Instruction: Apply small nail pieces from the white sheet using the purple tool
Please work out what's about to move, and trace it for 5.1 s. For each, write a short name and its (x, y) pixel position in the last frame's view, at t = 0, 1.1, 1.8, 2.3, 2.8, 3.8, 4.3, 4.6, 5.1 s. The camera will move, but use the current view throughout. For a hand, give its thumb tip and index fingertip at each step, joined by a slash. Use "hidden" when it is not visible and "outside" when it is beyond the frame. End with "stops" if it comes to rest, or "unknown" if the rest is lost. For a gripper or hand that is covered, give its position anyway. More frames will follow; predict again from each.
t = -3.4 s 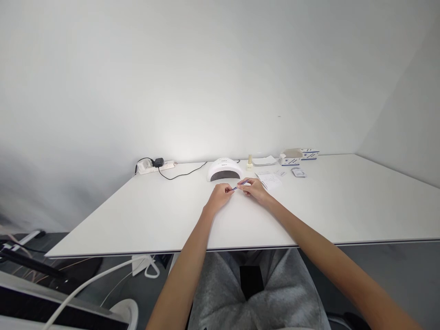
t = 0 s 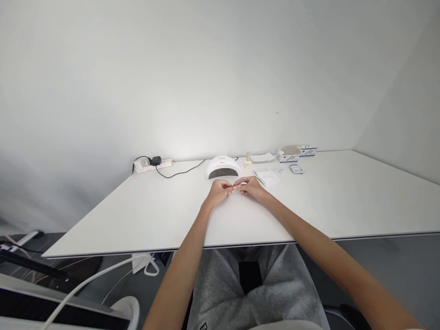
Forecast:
purple tweezers: (229, 187) (229, 187) (229, 187) (229, 187) (229, 186) (229, 186) (228, 186) (228, 186) (237, 182)
right hand: (235, 188)/(235, 186) (235, 188)/(235, 186) (235, 188)/(235, 186) (234, 187)/(235, 186) (235, 187)/(234, 185) (235, 187)/(235, 186) (234, 188)/(234, 186) (234, 186)/(234, 186) (250, 169)/(248, 173)

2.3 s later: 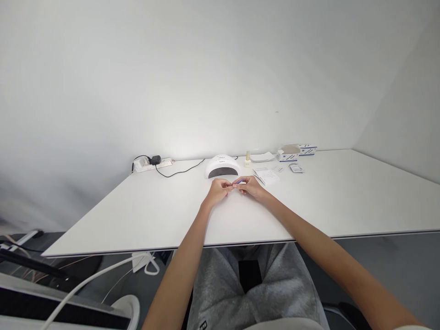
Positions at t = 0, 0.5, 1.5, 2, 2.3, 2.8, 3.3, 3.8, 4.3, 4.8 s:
purple tweezers: (229, 186) (229, 185) (228, 185) (228, 185) (228, 185) (237, 181) (236, 188) (238, 190) stops
left hand: (235, 187)/(234, 190) (232, 185)/(233, 189) (232, 186)/(232, 189) (231, 187)/(232, 190) (232, 186)/(232, 189) (231, 184)/(232, 186) (232, 187)/(233, 191) (233, 189)/(235, 194) (229, 186)/(234, 186) (221, 190)/(223, 193)
right hand: (234, 186)/(234, 185) (235, 186)/(234, 184) (234, 186)/(235, 185) (234, 187)/(234, 185) (234, 185)/(234, 185) (249, 168)/(248, 172) (252, 166)/(251, 176) (251, 167)/(251, 177) (248, 169)/(249, 179) (249, 172)/(252, 181)

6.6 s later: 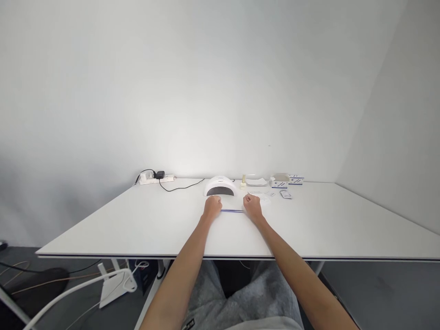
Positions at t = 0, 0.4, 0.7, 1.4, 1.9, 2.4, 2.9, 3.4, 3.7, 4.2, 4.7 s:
purple tweezers: (232, 211) (232, 211) (232, 211) (232, 211) (232, 211) (232, 211) (232, 211) (232, 211) (234, 210) (230, 201) (227, 199)
left hand: (215, 207)/(216, 205) (215, 206)/(216, 205) (216, 206)/(216, 205) (215, 206)/(216, 205) (216, 207)/(216, 205) (216, 208)/(216, 205) (216, 207)/(216, 206) (227, 203)/(227, 205) (231, 211)/(230, 209) (224, 201)/(226, 202) (226, 200)/(226, 202)
right hand: (248, 199)/(251, 202) (249, 199)/(252, 201) (247, 194)/(254, 202) (255, 189)/(260, 199) (256, 189)/(260, 199) (254, 194)/(259, 199) (253, 196)/(259, 200) stops

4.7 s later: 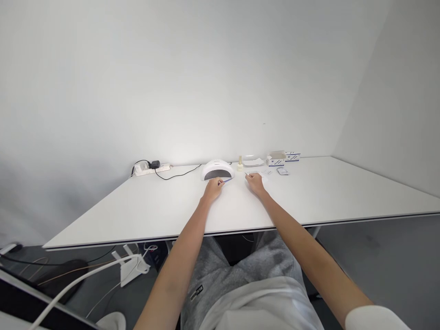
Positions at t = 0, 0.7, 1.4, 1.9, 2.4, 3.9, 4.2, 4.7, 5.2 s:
right hand: (248, 178)/(254, 180) (248, 179)/(253, 180) (248, 180)/(253, 180) (248, 179)/(254, 180) (248, 179)/(253, 180) (248, 179)/(253, 180) (261, 170)/(264, 168) (249, 180)/(252, 172) (251, 179)/(253, 178)

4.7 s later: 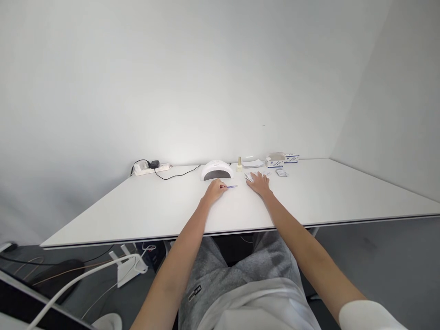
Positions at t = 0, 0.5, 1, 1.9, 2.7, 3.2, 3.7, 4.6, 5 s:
white nail sticker sheet: (256, 179) (256, 179) (255, 179) (221, 176) (227, 184) stops
left hand: (227, 188)/(227, 190) (229, 189)/(228, 190) (227, 184)/(227, 186) (224, 174)/(223, 173) (227, 187)/(228, 179) stops
right hand: (248, 181)/(251, 173) (250, 180)/(252, 179) (249, 177)/(252, 176) (227, 181)/(227, 172) (233, 178)/(235, 176) (234, 180)/(233, 170) (234, 179)/(234, 174) (235, 176)/(236, 174) (234, 180)/(236, 179)

